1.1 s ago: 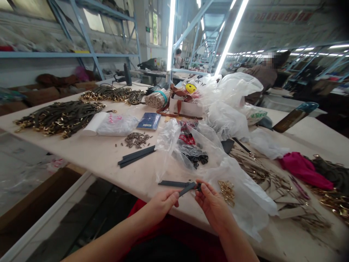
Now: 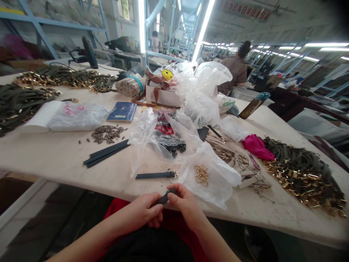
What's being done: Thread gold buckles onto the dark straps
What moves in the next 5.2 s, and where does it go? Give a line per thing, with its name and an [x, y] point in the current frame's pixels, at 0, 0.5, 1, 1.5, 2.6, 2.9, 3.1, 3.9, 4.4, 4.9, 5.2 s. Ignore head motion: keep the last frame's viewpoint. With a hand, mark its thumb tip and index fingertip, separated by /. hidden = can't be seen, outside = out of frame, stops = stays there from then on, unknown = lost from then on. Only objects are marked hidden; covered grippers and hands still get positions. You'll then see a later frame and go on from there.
dark strap: [162, 200] [162, 186] [163, 184] [157, 183] [164, 196] [162, 197] [165, 196] [166, 198] [166, 203] [166, 196] [160, 184]
gold buckle: hidden hidden [187, 171] [166, 186] [166, 197] [166, 199] [165, 198] [165, 200] [163, 206] [162, 196] hidden
left hand: [164, 205]/[166, 209] [160, 188]/[165, 190] [167, 187]/[165, 192] [166, 186]/[165, 187] [162, 202]/[162, 209] [164, 200]/[163, 208] [164, 201]/[162, 207] [167, 201]/[164, 211] [166, 204]/[162, 217] [165, 201]/[162, 198] [161, 187]/[162, 190]
right hand: [168, 194]/[169, 189] [196, 169]/[195, 169] [188, 170]/[187, 171] [166, 195]/[166, 195] [169, 194]/[170, 197] [170, 193]/[167, 201] [171, 193]/[168, 201] [174, 190]/[172, 195] [167, 205]/[170, 204] [167, 199]/[167, 200] [177, 157]/[173, 156]

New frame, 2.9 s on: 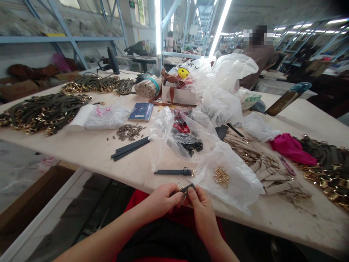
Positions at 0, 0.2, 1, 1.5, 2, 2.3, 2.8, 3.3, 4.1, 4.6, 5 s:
dark strap: [181, 192] [183, 191] [185, 193] [185, 198] [185, 192] [178, 180] [175, 167] [177, 175] [181, 179] [180, 187] [182, 191]
gold buckle: [184, 194] [184, 193] [183, 195] [181, 200] [181, 191] hidden hidden hidden hidden [180, 186] [179, 187]
small black keeper loop: hidden hidden hidden hidden hidden hidden [190, 161] [186, 172] [185, 176] [186, 184] [185, 192]
left hand: [183, 195]/[181, 202] [183, 195]/[181, 201] [186, 196]/[183, 205] [185, 199]/[181, 211] [184, 196]/[181, 193] [179, 183]/[180, 186] [176, 167]/[175, 173] [178, 176]/[178, 180] [181, 180]/[179, 186] [180, 190]/[186, 180] [180, 190]/[182, 181]
right hand: [189, 189]/[186, 196] [190, 189]/[187, 196] [193, 186]/[191, 191] [185, 200]/[188, 200] [186, 194]/[185, 195] [194, 154]/[190, 153] [192, 160]/[188, 160] [191, 169]/[184, 171] [190, 175]/[187, 171] [189, 182]/[185, 180] [191, 187]/[183, 188]

